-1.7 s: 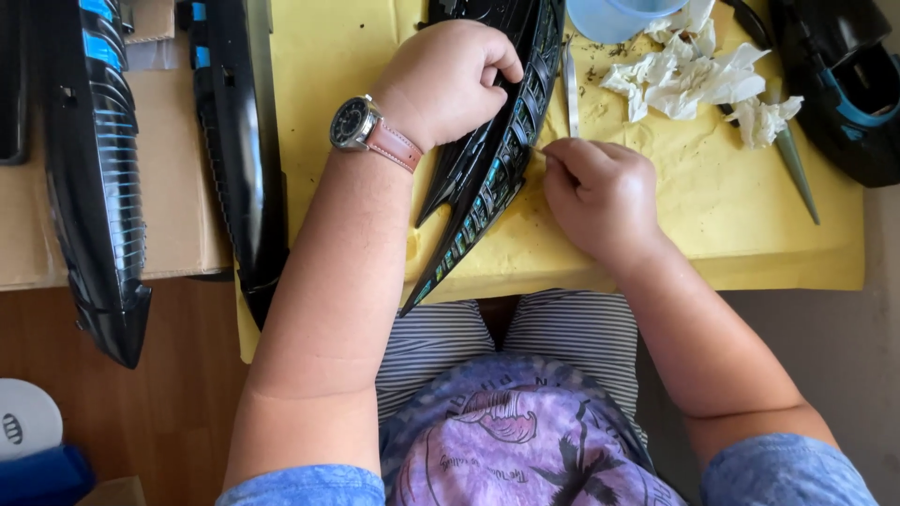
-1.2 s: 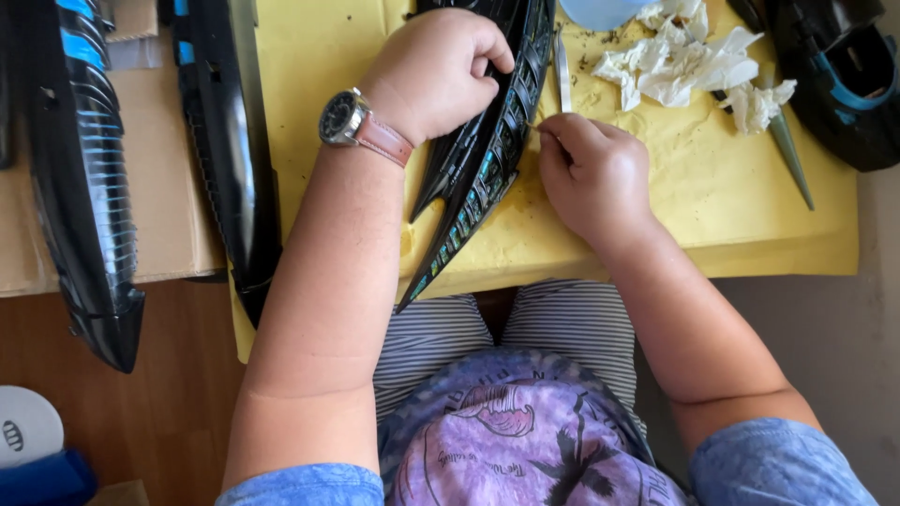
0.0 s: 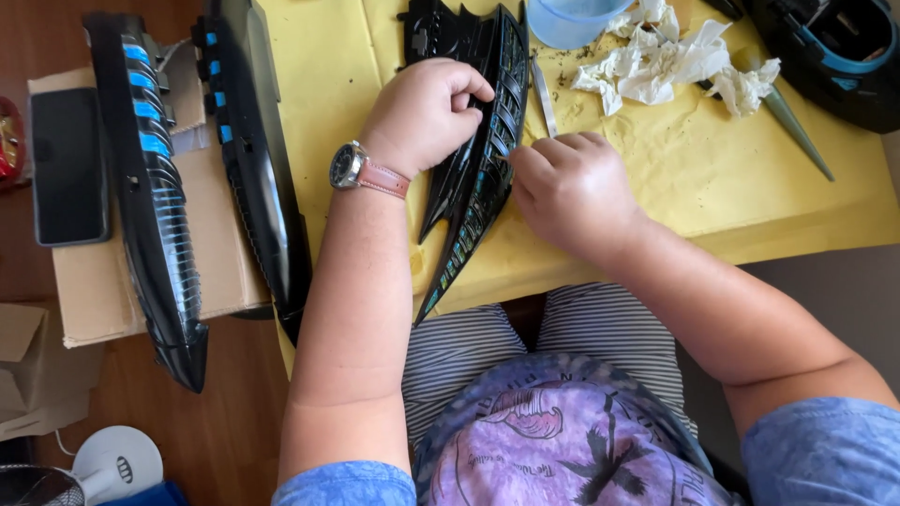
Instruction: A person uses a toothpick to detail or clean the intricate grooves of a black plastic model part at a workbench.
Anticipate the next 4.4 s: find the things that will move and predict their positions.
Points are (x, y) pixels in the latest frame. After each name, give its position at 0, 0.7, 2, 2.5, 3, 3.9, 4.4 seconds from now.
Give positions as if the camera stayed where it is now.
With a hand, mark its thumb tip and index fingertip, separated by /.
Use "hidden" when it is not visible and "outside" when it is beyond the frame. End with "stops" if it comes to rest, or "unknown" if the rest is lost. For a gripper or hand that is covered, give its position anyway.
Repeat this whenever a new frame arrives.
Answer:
right hand: (535, 165)/(540, 191) (527, 162)/(527, 176) (520, 168)/(511, 170) (524, 165)/(509, 160) (526, 167)/(519, 173) (520, 166)/(509, 162) (523, 168)/(509, 162)

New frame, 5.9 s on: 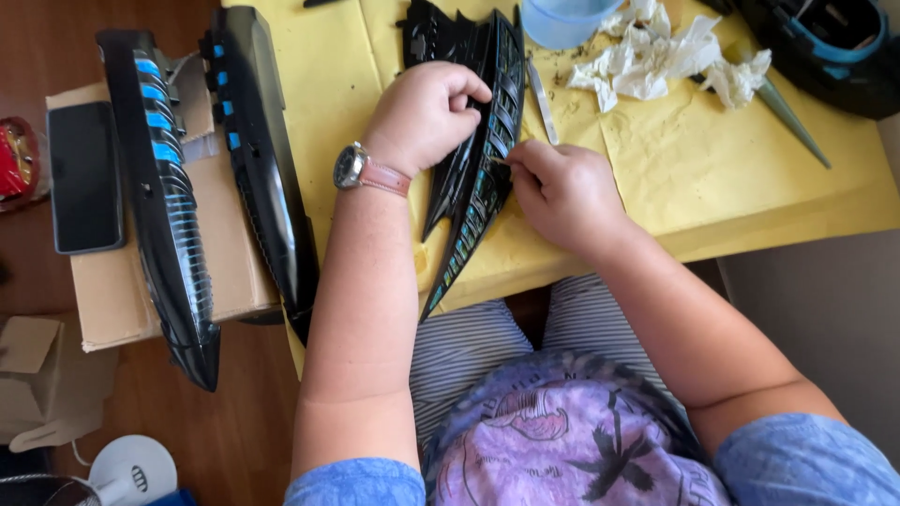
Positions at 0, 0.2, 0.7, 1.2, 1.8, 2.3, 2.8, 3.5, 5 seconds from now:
wooden toothpick: (502, 162) (501, 161) (505, 156) (505, 166) (546, 138) (604, 154) (614, 173) (541, 107) (508, 104)
right hand: (523, 169)/(512, 166) (521, 168)/(512, 163) (517, 167)/(512, 162) (522, 168)/(515, 168) (558, 147)/(542, 135) (603, 162)/(598, 152) (603, 174)/(589, 174) (557, 110)/(548, 112) (530, 107)/(520, 106)

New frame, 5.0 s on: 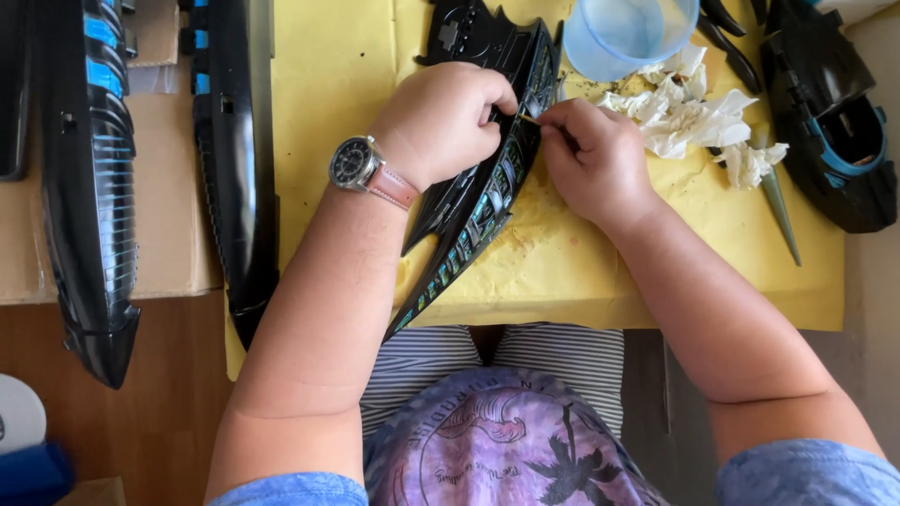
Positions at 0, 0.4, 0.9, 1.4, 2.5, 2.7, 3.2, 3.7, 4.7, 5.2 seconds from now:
right hand: (554, 131)/(544, 127) (553, 134)/(543, 128) (557, 136)/(546, 132) (558, 130)/(549, 122) (555, 143)/(556, 154) (564, 138)/(561, 152) (557, 128)/(556, 139) (557, 131)/(546, 133) (555, 130)/(546, 123) (552, 129)/(543, 123)

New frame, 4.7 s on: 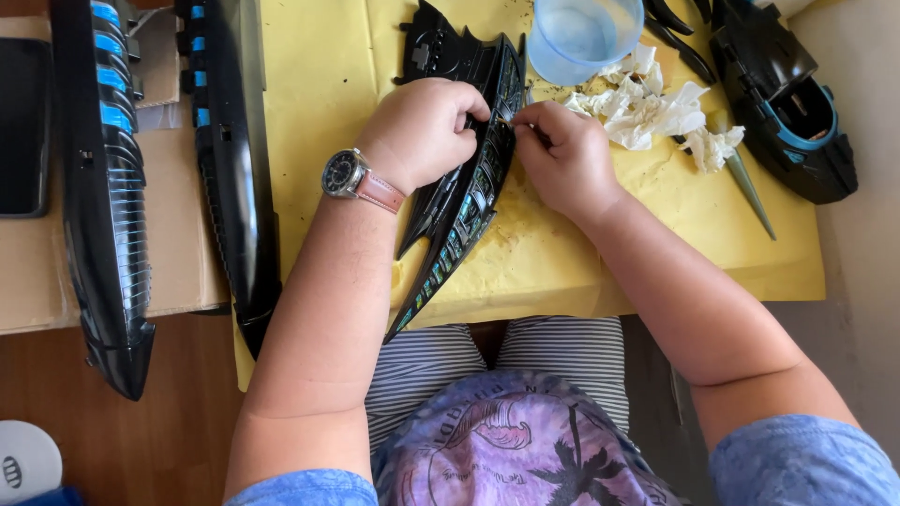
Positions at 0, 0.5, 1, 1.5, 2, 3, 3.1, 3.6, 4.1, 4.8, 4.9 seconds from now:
wooden toothpick: (510, 124) (504, 122) (511, 129) (512, 127) (506, 123) (513, 124) (510, 124) (508, 127) (508, 131) (502, 160) (504, 160)
right hand: (528, 131)/(519, 126) (525, 131)/(516, 126) (529, 133)/(519, 128) (526, 130)/(516, 128) (526, 131)/(514, 128) (526, 130)/(516, 125) (524, 129)/(515, 124) (524, 130)/(514, 122) (526, 136)/(515, 129) (519, 166)/(514, 164) (519, 163)/(512, 162)

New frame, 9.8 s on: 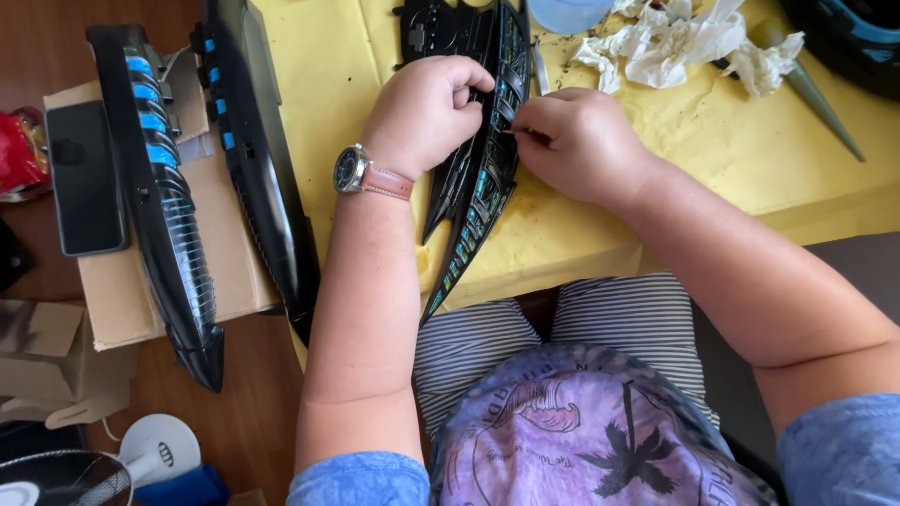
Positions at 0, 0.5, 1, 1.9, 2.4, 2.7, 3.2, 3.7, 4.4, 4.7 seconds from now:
wooden toothpick: (510, 131) (507, 148) (505, 157) (497, 145) (503, 156) (503, 159) (503, 159) (504, 160) (505, 157) (523, 132)
right hand: (528, 129)/(524, 135) (524, 153)/(521, 156) (521, 158)/(522, 164) (517, 152)/(518, 158) (519, 159)/(520, 164) (516, 159)/(518, 163) (517, 156)/(520, 160) (518, 157)/(522, 160) (517, 155)/(523, 159) (532, 139)/(531, 140)

